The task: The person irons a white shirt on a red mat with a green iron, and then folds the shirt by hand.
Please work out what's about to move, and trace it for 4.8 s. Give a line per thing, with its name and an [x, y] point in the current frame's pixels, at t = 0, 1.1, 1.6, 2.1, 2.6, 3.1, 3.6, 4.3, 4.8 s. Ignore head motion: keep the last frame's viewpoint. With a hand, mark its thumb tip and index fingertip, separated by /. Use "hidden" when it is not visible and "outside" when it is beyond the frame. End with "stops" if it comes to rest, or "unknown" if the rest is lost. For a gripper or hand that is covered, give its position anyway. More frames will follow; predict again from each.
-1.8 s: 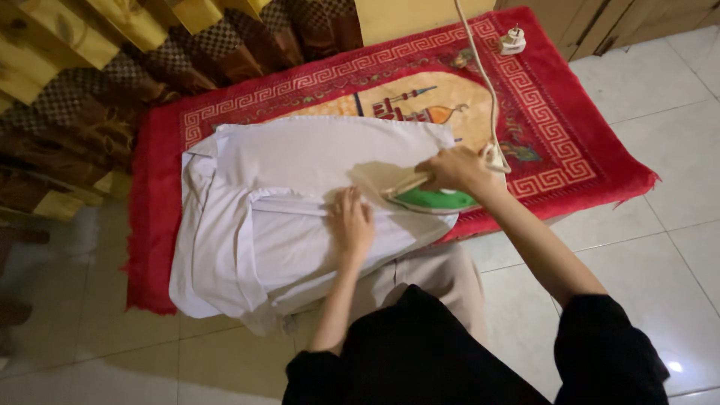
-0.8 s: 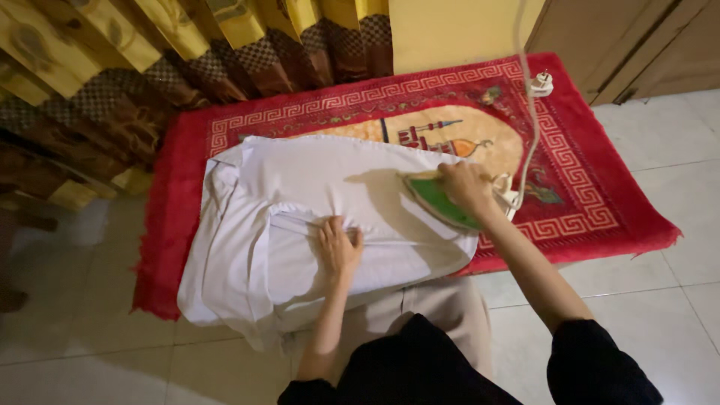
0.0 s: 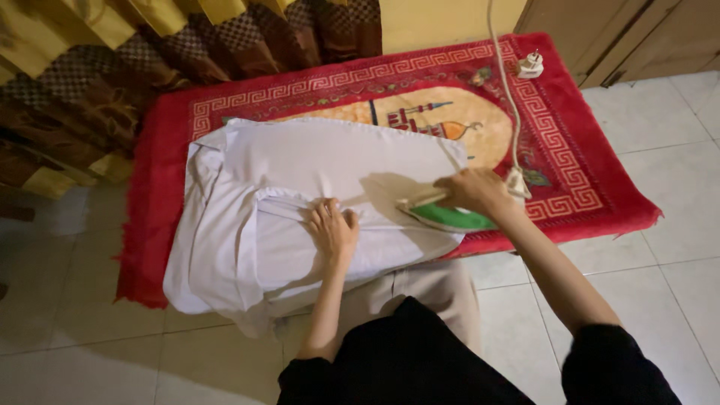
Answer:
green and white iron: [456, 210] [490, 47] outside [467, 8] [441, 37] stops
white shirt: [306, 211] [306, 211] [306, 211] [306, 211] [306, 211] [345, 188] [357, 186] [355, 187] [330, 201]
left hand: [350, 213]/[334, 203] [460, 158]/[455, 127] [468, 105]/[472, 75] [466, 110]/[466, 98] [392, 136]/[387, 118] [208, 189]/[199, 176] [201, 186]/[186, 178] [151, 196]/[161, 202] [63, 208]/[80, 222]
right hand: [441, 207]/[437, 187] [488, 57]/[500, 36] [493, 33]/[512, 21] [463, 42]/[482, 17] [389, 106]/[402, 70] [263, 210]/[245, 190] [217, 244]/[204, 235] [167, 266]/[130, 265] [124, 270]/[125, 247]

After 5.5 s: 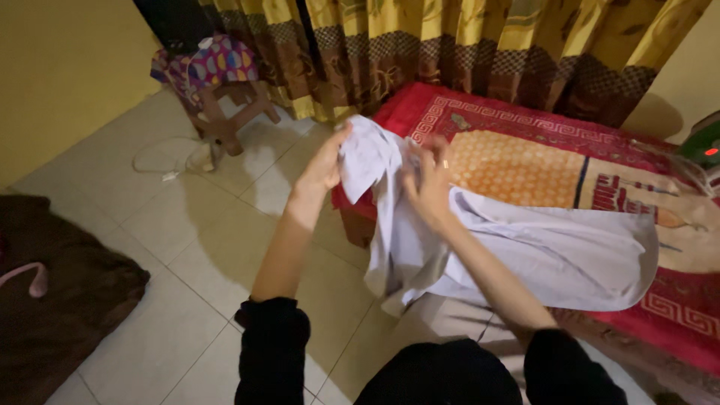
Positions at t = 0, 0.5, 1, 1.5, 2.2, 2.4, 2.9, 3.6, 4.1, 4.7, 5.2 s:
white shirt: [478, 236] [419, 197] [372, 166] [437, 92] [538, 45] [513, 147] [497, 174] [482, 180] [481, 186] [464, 199] [475, 203]
left hand: [349, 123]/[367, 128] [284, 98]/[300, 97] outside/[294, 34] outside outside [408, 105]/[410, 88] [404, 133]/[409, 131] [385, 169]/[376, 177] [388, 190]/[354, 178] [512, 198]/[517, 181] [530, 215]/[531, 194]
right hand: [410, 172]/[415, 151] [393, 192]/[390, 185] [452, 132]/[451, 128] [558, 102]/[544, 110] outside [698, 167]/[696, 165] [645, 191]/[649, 185] [632, 254]/[631, 246] [676, 291]/[677, 282] [610, 190]/[627, 190] [634, 215]/[653, 225]

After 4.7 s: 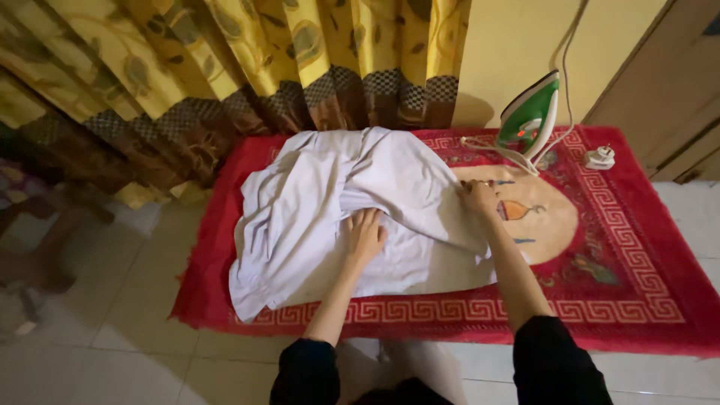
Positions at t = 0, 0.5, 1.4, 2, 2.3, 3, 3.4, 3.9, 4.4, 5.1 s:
white shirt: [354, 223] [369, 221] [369, 229] [360, 227] [368, 221] [378, 212] [383, 210] [393, 213] [388, 210] [378, 220]
left hand: [382, 228]/[380, 210] [401, 244]/[395, 220] [468, 267]/[466, 256] [455, 221]/[445, 205] [451, 222]/[442, 201] [323, 250]/[314, 237] [284, 225]/[265, 221] [277, 227]/[274, 228] [353, 216]/[355, 208] [354, 194]/[351, 183]
right hand: [463, 183]/[475, 177] [489, 198]/[507, 200] [513, 219]/[527, 219] [476, 174]/[484, 178] [491, 168]/[500, 170] [380, 253]/[379, 239] [298, 312]/[295, 289] [303, 309]/[294, 300] [388, 226]/[387, 219] [394, 194]/[398, 192]

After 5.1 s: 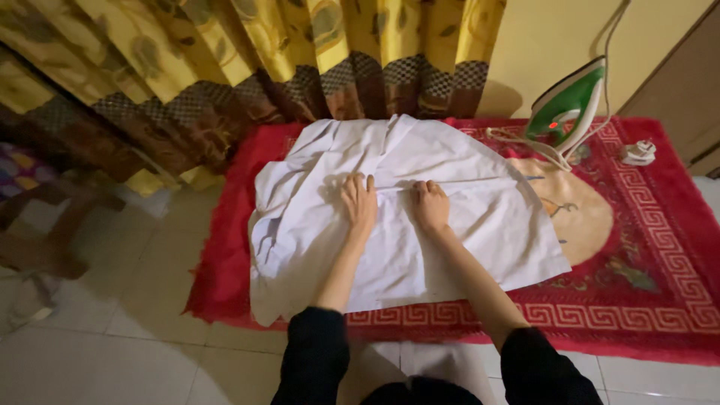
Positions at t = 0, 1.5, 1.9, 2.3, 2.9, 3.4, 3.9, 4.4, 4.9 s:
green and white iron: [567, 108] [567, 108] [567, 108] [567, 108] [567, 108] [567, 108] [557, 106] [564, 105] [518, 187]
white shirt: [394, 216] [385, 222] [381, 219] [381, 223] [369, 216] [377, 209] [391, 199] stops
left hand: [370, 188]/[368, 177] [469, 221]/[458, 194] [526, 268]/[520, 234] [499, 236]/[490, 208] [496, 220]/[487, 184] [501, 213]/[491, 181] [526, 208]/[519, 174] [522, 207]/[515, 175] [423, 231]/[410, 206]
right hand: [413, 190]/[418, 188] [525, 199]/[533, 202] [542, 232]/[555, 242] [496, 217]/[491, 207] [502, 167]/[504, 159] [524, 162]/[531, 157] [526, 157]/[532, 153] [538, 136]/[566, 122] [511, 181]/[520, 170]

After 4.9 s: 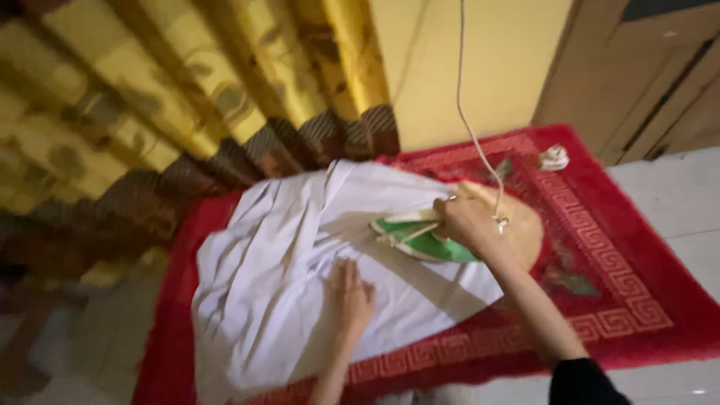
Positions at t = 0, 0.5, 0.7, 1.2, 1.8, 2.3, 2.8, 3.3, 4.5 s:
green and white iron: [433, 236] [386, 289] [359, 288] [355, 287] [291, 317] [336, 310] [303, 318] [362, 318] [374, 259]
white shirt: [326, 270] [326, 270] [326, 270] [332, 264] [335, 269] [314, 294] stops
left hand: [370, 288]/[352, 264] [263, 320]/[249, 308] [267, 301]/[251, 298] [230, 299]/[224, 300] [229, 315]/[224, 318] [266, 386]/[260, 378] [246, 348]/[242, 334] [285, 337]/[277, 316] [294, 301]/[294, 283]
right hand: [435, 225]/[441, 212] [377, 282]/[379, 269] [346, 285]/[348, 270] [334, 288]/[343, 269] [275, 323]/[273, 301] [318, 311]/[326, 291] [289, 325]/[292, 301] [344, 321]/[353, 301] [356, 263]/[367, 244]

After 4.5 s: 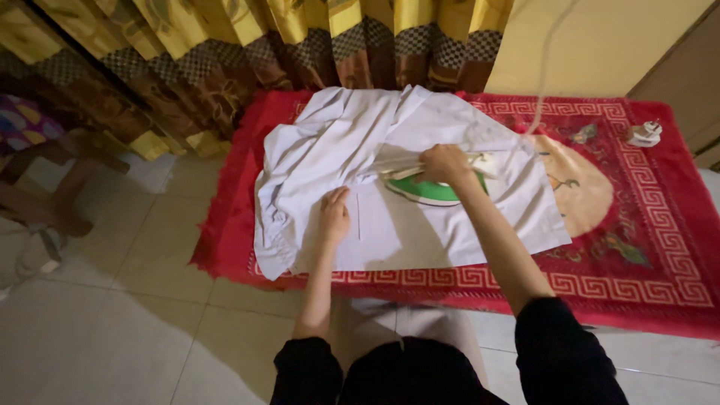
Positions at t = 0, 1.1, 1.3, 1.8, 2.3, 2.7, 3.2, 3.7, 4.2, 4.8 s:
green and white iron: [436, 182] [410, 207] [426, 243] [554, 233] [464, 235] [523, 222] [518, 219] [433, 189] [541, 227] [557, 231]
left hand: [345, 206]/[348, 189] [327, 229]/[327, 214] [329, 226]/[327, 214] [410, 234]/[407, 218] [393, 239]/[386, 215] [412, 234]/[410, 217] [383, 201]/[377, 185] [362, 199]/[362, 185] [447, 192]/[453, 177] [516, 146]/[514, 143]
right hand: [416, 183]/[429, 168] [385, 211]/[397, 192] [404, 240]/[415, 226] [525, 220]/[547, 213] [435, 226]/[452, 216] [515, 190]/[519, 192] [488, 207]/[512, 201] [408, 179]/[424, 169] [513, 208]/[531, 203] [526, 213]/[545, 209]

